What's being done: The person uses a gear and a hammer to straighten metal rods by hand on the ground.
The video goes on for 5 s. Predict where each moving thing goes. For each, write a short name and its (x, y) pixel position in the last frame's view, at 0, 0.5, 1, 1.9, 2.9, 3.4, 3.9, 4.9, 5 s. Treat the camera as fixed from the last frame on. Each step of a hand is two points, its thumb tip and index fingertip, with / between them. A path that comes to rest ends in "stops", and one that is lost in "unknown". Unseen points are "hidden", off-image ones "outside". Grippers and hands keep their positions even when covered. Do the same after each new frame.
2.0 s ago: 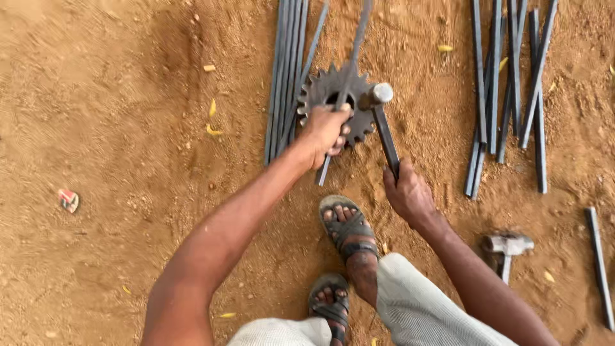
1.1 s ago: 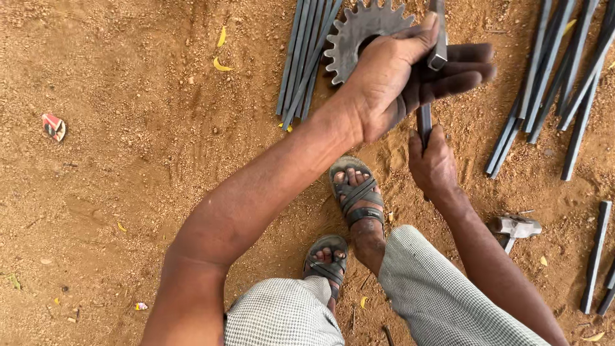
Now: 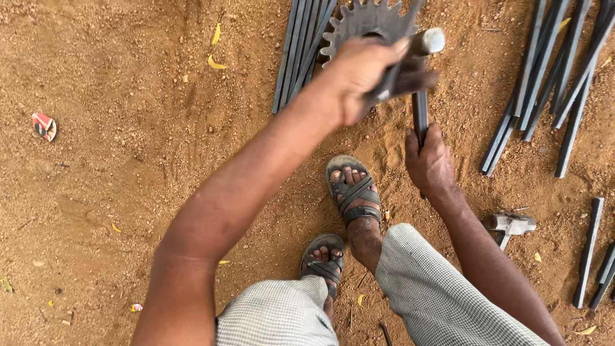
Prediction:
square metal rod: (405, 34) (364, 58) (375, 50) (416, 30) (407, 38) (410, 41) (411, 43) (366, 61) (372, 60)
hammer with dark metal handle: (420, 94) (446, 69) (416, 87) (409, 112) (409, 100) (409, 99) (410, 100) (427, 80) (489, 66)
left hand: (405, 39)/(413, 54) (317, 135)/(311, 114) (327, 148)/(315, 123) (402, 21)/(431, 52) (392, 19)/(426, 26) (401, 24)/(422, 38) (403, 26)/(422, 35) (345, 125)/(343, 148) (345, 119)/(345, 144)
right hand: (413, 133)/(421, 140) (437, 132)/(443, 143) (417, 138)/(422, 147) (406, 144)/(416, 150) (402, 145)/(413, 150) (401, 146)/(413, 150) (402, 144)/(414, 149) (417, 139)/(423, 149) (452, 134)/(452, 141)

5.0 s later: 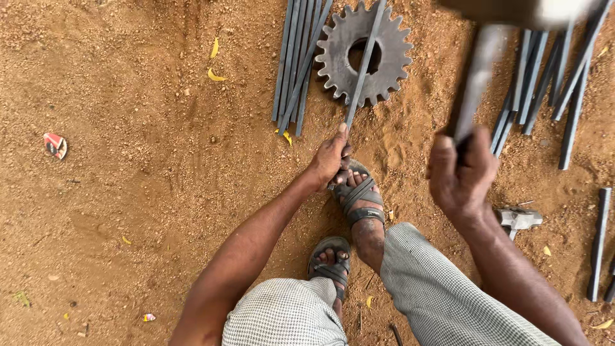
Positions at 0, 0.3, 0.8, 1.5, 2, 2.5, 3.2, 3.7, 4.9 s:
square metal rod: (364, 67) (363, 78) (371, 68) (396, 44) (377, 56) (349, 102) (346, 115) (353, 109) (396, 66)
hammer with dark metal handle: (478, 67) (394, 81) (401, 109) (405, 114) (403, 106) (430, 81) (505, 62) (413, 116) (408, 113)
left hand: (341, 126)/(343, 150) (342, 127)/(345, 155) (356, 112)/(370, 120) (370, 13)/(410, 41) (371, 67)/(388, 83) (319, 179)/(315, 160) (318, 202)/(312, 185) (327, 195)/(332, 187) (379, 58)/(410, 72)
right hand: (447, 135)/(447, 142) (403, 122)/(410, 130) (403, 150)/(409, 156) (400, 146)/(410, 150) (398, 150)/(410, 151) (426, 144)/(428, 147) (457, 121)/(462, 122) (415, 157)/(419, 164) (405, 149)/(412, 152)

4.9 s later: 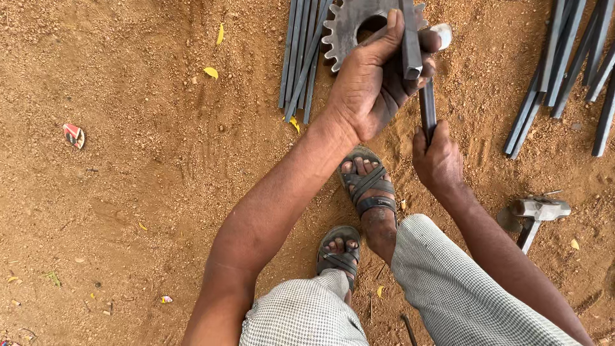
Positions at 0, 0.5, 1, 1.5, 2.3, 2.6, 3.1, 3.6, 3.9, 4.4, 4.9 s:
square metal rod: (409, 29) (411, 35) (376, 48) (372, 59) (390, 53) (397, 26) (399, 33) (379, 51) (375, 63) (378, 58) (386, 38)
hammer with dark metal handle: (427, 91) (427, 90) (428, 82) (601, 50) (427, 81) (429, 79) (429, 82) (428, 75) (466, 39) (444, 54) (420, 82)
left hand: (391, 20)/(426, 36) (395, 19)/(421, 44) (364, 100)/(367, 123) (347, 135)/(352, 157) (384, 103)/(392, 108) (381, 16)/(413, 44) outside/(416, 35) (362, 117)/(365, 128) (351, 138)/(358, 158) (352, 137)/(364, 160) (379, 72)/(390, 89)
right hand: (422, 131)/(430, 134) (421, 129)/(429, 132) (424, 129)/(431, 135) (483, 113)/(478, 115) (425, 130)/(432, 136) (425, 127)/(433, 133) (422, 128)/(431, 132) (423, 127)/(430, 134) (444, 115)/(449, 124) (433, 112)/(439, 121) (417, 130)/(426, 137)

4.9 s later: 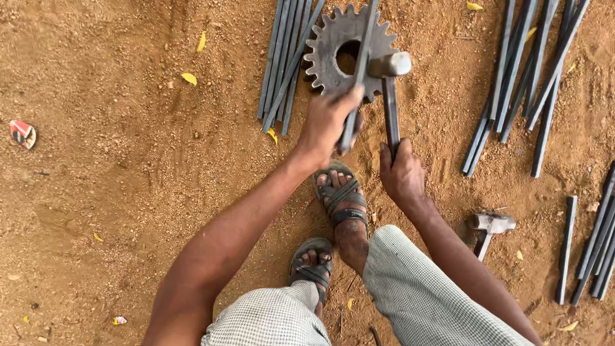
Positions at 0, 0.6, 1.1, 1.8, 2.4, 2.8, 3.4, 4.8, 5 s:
square metal rod: (362, 62) (372, 56) (349, 63) (332, 106) (326, 118) (341, 98) (378, 56) (333, 91) (329, 101)
hammer with dark metal handle: (389, 104) (388, 111) (390, 103) (449, 91) (410, 81) (400, 97) (392, 93) (410, 80) (503, 86)
left hand: (355, 93)/(364, 108) (358, 24)/(378, 63) (333, 107)/(340, 120) (294, 192)/(287, 167) (290, 200)/(279, 177) (316, 177)/(319, 176) (367, 65)/(394, 67) (294, 178)/(290, 161) (287, 191)/(280, 166)
right hand: (386, 147)/(394, 155) (377, 156)/(389, 155) (382, 155)/(391, 160) (413, 127)/(413, 133) (407, 127)/(413, 137) (402, 149)/(407, 156) (389, 147)/(396, 154) (409, 143)/(412, 151) (442, 144)/(441, 144)

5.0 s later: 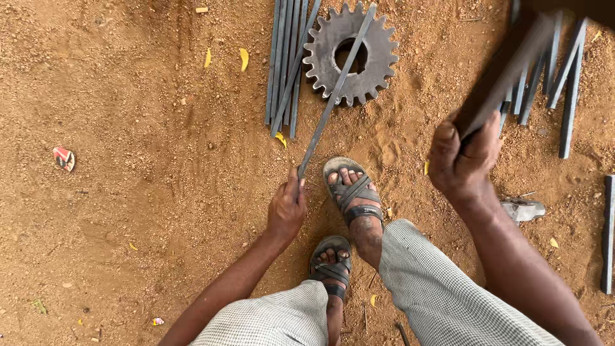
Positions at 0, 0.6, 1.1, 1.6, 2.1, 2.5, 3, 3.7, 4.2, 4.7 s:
square metal rod: (333, 98) (344, 81) (368, 58) (369, 58) (369, 64) (359, 66) (342, 71) (342, 76) (363, 46) (370, 50)
hammer with dark metal handle: (504, 62) (401, 93) (394, 86) (399, 119) (401, 122) (398, 103) (397, 78) (410, 80) (404, 86) (406, 106)
left hand: (300, 190)/(290, 166) (320, 174)/(324, 174) (356, 69)/(384, 65) (347, 47)/(381, 58) (347, 53)/(380, 58) (340, 51)/(376, 55) (324, 126)/(326, 131) (323, 153)/(319, 141) (345, 47)/(382, 57) (350, 37)/(384, 41)
right hand: (445, 129)/(447, 129) (404, 145)/(409, 154) (398, 139)/(404, 146) (393, 139)/(403, 144) (394, 137)/(404, 140) (394, 138)/(404, 139) (401, 137)/(410, 143) (410, 136)/(418, 143) (404, 135)/(412, 140) (401, 133)/(409, 139)

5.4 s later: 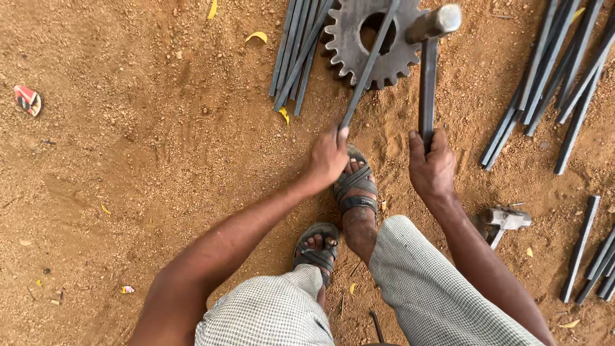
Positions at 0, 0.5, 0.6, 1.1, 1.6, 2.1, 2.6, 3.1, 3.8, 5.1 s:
square metal rod: (370, 62) (371, 66) (370, 68) (376, 61) (408, 41) (421, 54) (413, 51) (376, 70) (366, 62) (392, 65)
hammer with dark metal handle: (428, 75) (524, 88) (432, 65) (424, 83) (420, 90) (416, 116) (417, 109) (418, 81) (408, 56) (409, 84)
left hand: (345, 128)/(343, 129) (340, 136)/(351, 161) (342, 134)/(346, 164) (351, 118)/(364, 126) (392, 19)/(414, 52) (401, 32)/(416, 54) (412, 32)/(424, 48) (370, 55)/(387, 75) (340, 121)/(341, 128) (356, 124)/(385, 137)
right hand: (415, 133)/(422, 143) (452, 129)/(444, 132) (414, 120)/(421, 123) (409, 140)/(414, 146) (408, 136)/(411, 142) (404, 134)/(410, 142) (405, 132)/(411, 137) (404, 133)/(411, 141) (411, 121)/(414, 129) (404, 139)/(407, 149)

